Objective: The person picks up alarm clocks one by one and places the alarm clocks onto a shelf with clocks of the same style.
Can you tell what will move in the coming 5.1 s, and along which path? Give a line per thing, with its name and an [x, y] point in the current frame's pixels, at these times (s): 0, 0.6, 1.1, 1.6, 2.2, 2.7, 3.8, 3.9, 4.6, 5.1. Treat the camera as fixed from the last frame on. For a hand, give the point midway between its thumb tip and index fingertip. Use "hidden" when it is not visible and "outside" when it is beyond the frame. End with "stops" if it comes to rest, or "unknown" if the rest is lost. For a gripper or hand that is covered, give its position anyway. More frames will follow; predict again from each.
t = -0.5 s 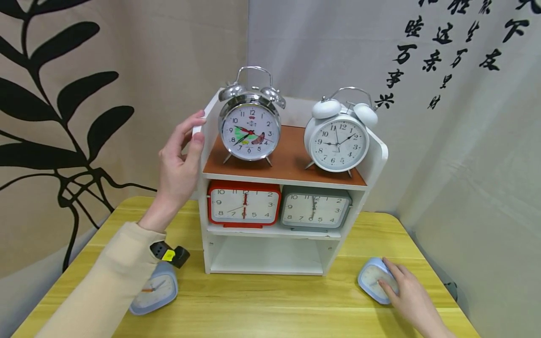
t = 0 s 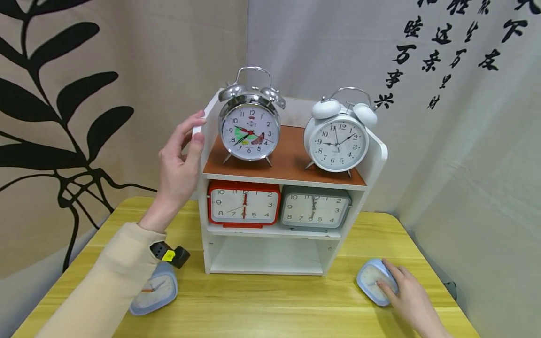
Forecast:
small light blue alarm clock: [377, 283] [369, 284] [352, 287] [336, 293] [316, 293] [299, 293] [272, 287] [270, 286] [258, 278] [251, 269]
right hand: [374, 272] [362, 275] [342, 281] [328, 290] [309, 292] [292, 293] [263, 287] [262, 286] [252, 279] [244, 270]

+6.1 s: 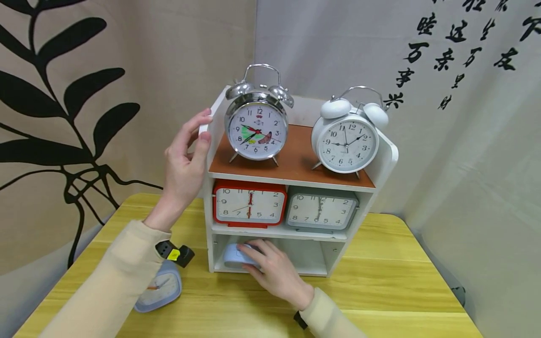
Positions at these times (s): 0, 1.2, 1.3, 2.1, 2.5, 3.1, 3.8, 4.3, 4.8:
left hand: [205, 127] [207, 127] [206, 127] [206, 127] [206, 126] [206, 127] [206, 126] [206, 126] [186, 134]
right hand: [235, 257] [234, 251] [235, 251] [238, 247] [238, 245] [239, 244] [237, 245] [235, 248] [239, 267]

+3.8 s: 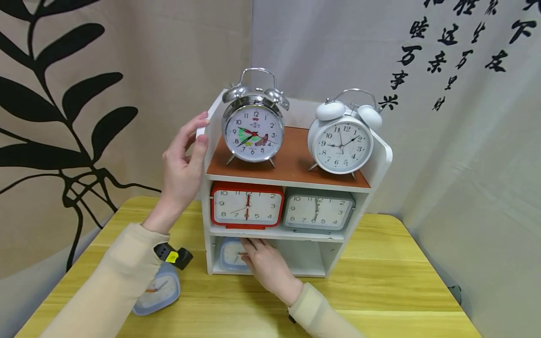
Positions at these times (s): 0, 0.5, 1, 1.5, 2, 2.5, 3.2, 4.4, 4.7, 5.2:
left hand: [203, 129] [203, 129] [183, 137] [178, 164] [171, 192] [162, 216] [154, 245] [155, 273] stops
right hand: [235, 246] [233, 250] [237, 269] [308, 242] [355, 224] [349, 220] [344, 219] [339, 223] stops

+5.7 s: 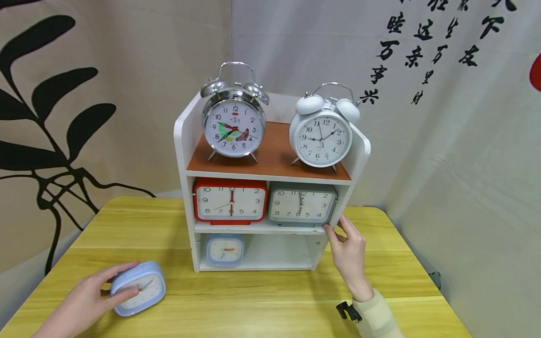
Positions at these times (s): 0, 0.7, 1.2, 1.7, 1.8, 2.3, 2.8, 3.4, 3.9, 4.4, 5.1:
small light blue alarm clock: [138, 288] [137, 286] [145, 284] [155, 282] [158, 282] [170, 283] [183, 283] [198, 285] [213, 283] [225, 284] [242, 284]
left hand: [136, 276] [134, 274] [142, 273] [152, 272] [154, 272] [167, 274] [181, 275] [197, 276] [212, 274] [223, 276] [241, 277]

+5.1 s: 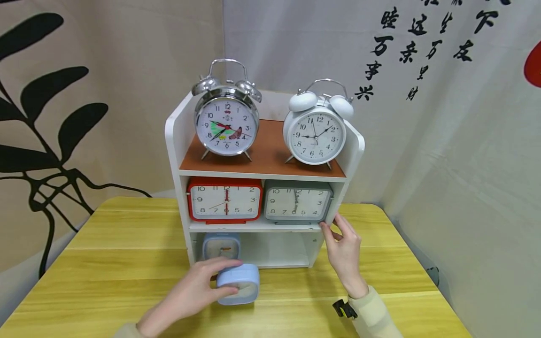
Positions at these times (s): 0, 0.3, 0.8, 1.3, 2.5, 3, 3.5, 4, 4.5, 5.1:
small light blue alarm clock: [238, 284] [244, 284] [252, 284] [262, 284] [279, 273] [281, 263] [281, 259] [283, 253] [285, 251] [284, 249]
left hand: [237, 276] [243, 277] [251, 277] [261, 276] [278, 266] [279, 257] [280, 252] [282, 248] [283, 244] [283, 243]

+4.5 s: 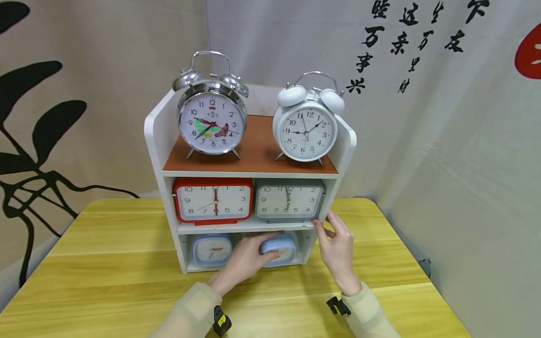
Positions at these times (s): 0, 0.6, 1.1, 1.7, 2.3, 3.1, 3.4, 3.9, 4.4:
left hand: [276, 243] [276, 242] [277, 243] [280, 240] [281, 240] [283, 241] [285, 244] [279, 257] [254, 263]

